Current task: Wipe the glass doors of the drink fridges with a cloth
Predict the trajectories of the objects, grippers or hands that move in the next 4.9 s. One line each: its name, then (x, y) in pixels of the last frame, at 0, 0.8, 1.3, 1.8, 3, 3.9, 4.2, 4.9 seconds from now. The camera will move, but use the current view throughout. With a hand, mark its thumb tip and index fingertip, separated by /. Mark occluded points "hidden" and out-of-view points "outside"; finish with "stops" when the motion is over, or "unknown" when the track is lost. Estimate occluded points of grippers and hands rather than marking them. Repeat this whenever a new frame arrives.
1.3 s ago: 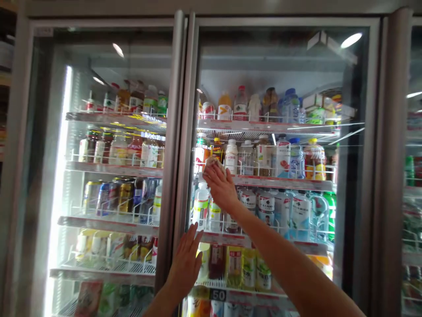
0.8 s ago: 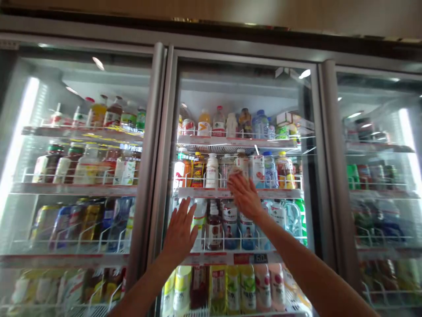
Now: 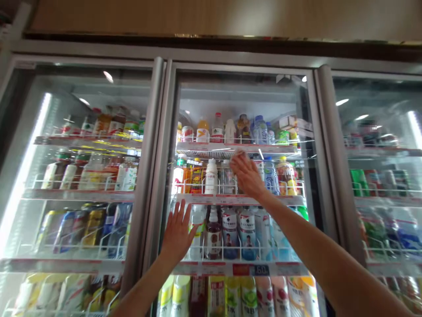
small beige cloth: (238, 157) (175, 288) (302, 250) (301, 252) (306, 278) (240, 274) (229, 249) (190, 299)
left hand: (196, 223)/(191, 205) (155, 298)/(163, 269) (188, 298)/(194, 269) (212, 286)/(211, 260) (209, 303)/(208, 273) outside/(190, 291) (177, 316)/(180, 284) outside
right hand: (236, 173)/(229, 162) (186, 304)/(172, 292) (277, 268)/(277, 248) (283, 270)/(281, 249) (286, 295)/(288, 273) (243, 305)/(233, 281) (224, 293)/(214, 272) outside/(184, 310)

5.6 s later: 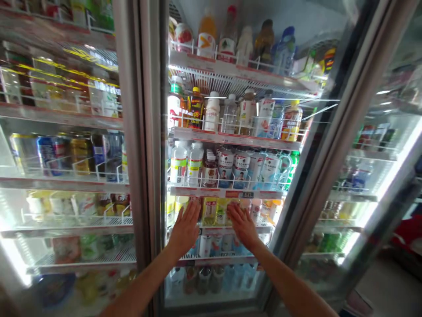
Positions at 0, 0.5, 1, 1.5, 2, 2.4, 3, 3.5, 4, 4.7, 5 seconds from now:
small beige cloth: (232, 208) (228, 210) (265, 209) (264, 217) (195, 217) (208, 227) (256, 229) (284, 239) (245, 235) (196, 234) (250, 247)
left hand: (195, 224)/(200, 206) (194, 238)/(194, 224) (181, 237)/(178, 226) (180, 242)/(178, 239) (173, 252)/(171, 244) (177, 251)/(172, 246) (198, 250)/(197, 244) (198, 249)/(196, 245) (246, 250)/(249, 241) (208, 240)/(205, 231) (238, 251)/(244, 244)
right hand: (235, 218)/(225, 209) (239, 222)/(235, 212) (260, 221)/(261, 212) (245, 223)/(248, 213) (195, 234)/(187, 227) (207, 247)/(199, 241) (247, 241)/(246, 232) (265, 240)/(270, 232) (260, 254)/(264, 240) (255, 243)/(260, 233) (254, 243)/(259, 233)

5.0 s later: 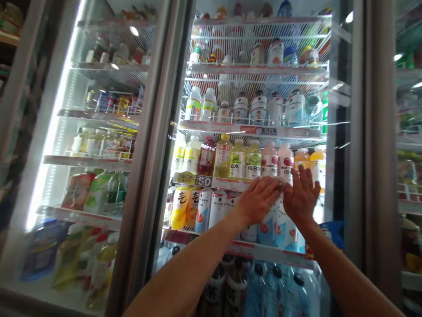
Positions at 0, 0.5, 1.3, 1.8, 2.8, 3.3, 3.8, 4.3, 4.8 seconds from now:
small beige cloth: (278, 183) (253, 174) (200, 165) (199, 183) (218, 219) (233, 238) (215, 252) (227, 224) (259, 227)
left hand: (260, 194)/(269, 181) (243, 191)/(247, 177) (210, 183)/(209, 168) (205, 204)/(205, 188) (214, 240)/(220, 227) (223, 260)/(232, 248) (207, 273)/(216, 262) (219, 240)/(226, 226) (245, 239)/(254, 227)
right hand: (287, 184)/(292, 168) (286, 184)/(292, 168) (285, 184)/(292, 169) (285, 184)/(292, 169) (263, 212)/(267, 195) (263, 216)/(266, 199) (268, 233)/(271, 215) stops

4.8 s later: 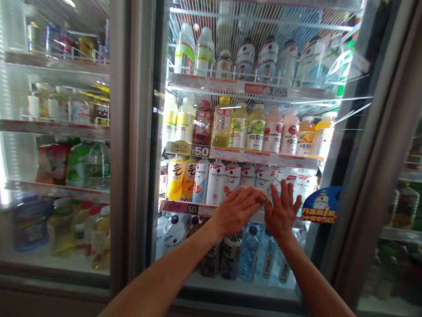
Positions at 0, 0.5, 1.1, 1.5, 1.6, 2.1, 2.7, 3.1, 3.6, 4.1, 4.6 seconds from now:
small beige cloth: (259, 194) (238, 172) (193, 139) (223, 144) (175, 124) (166, 108) (234, 123) (218, 123) (335, 131) (339, 127) (318, 143)
left hand: (245, 205)/(255, 195) (223, 188)/(231, 174) (199, 160)/(200, 142) (216, 160)/(221, 144) (195, 147)/(192, 129) (192, 133)/(188, 116) (228, 145)/(231, 121) (205, 146)/(192, 113) (190, 142)/(180, 118) (214, 159)/(207, 134) (214, 159)/(206, 135)
right hand: (267, 200)/(272, 184) (267, 200)/(272, 185) (268, 200)/(272, 185) (268, 200)/(272, 185) (268, 200)/(272, 185) (268, 200)/(272, 185) (268, 196)/(272, 179) (210, 138)/(209, 122) (308, 139)/(310, 126) (300, 141)/(314, 124) (291, 161)/(313, 139)

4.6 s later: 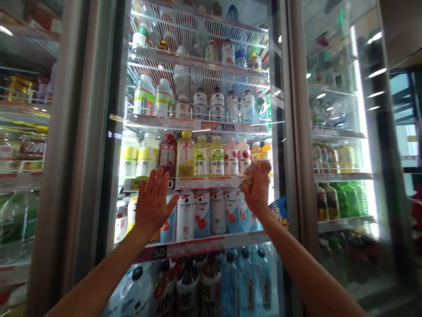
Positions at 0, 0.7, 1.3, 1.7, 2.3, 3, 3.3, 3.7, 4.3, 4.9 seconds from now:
small beige cloth: (261, 168) (275, 192) (281, 206) (287, 212) (269, 245) (264, 207) (236, 200) (257, 181) (238, 190) (276, 173)
left hand: (178, 194)/(168, 173) (179, 202)/(173, 182) (176, 217)/(175, 200) stops
right hand: (247, 184)/(257, 165) (255, 209)/(257, 193) (260, 220)/(266, 205) (262, 224)/(268, 210) (253, 261)/(255, 246) (254, 225)/(253, 211) (237, 219)/(233, 204) (246, 201)/(249, 184) (241, 204)/(236, 189) (253, 187)/(254, 172)

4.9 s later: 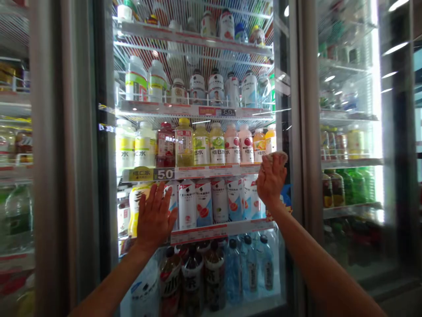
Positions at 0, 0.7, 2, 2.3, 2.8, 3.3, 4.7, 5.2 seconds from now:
small beige cloth: (278, 158) (224, 151) (181, 124) (249, 100) (214, 114) (238, 131) (264, 178) (234, 211)
right hand: (253, 175)/(255, 159) (228, 167)/(219, 153) (192, 144)/(180, 129) (226, 122)/(224, 106) (207, 145)/(199, 130) (228, 157)/(222, 143) (248, 197)/(250, 181) (233, 233)/(227, 220)

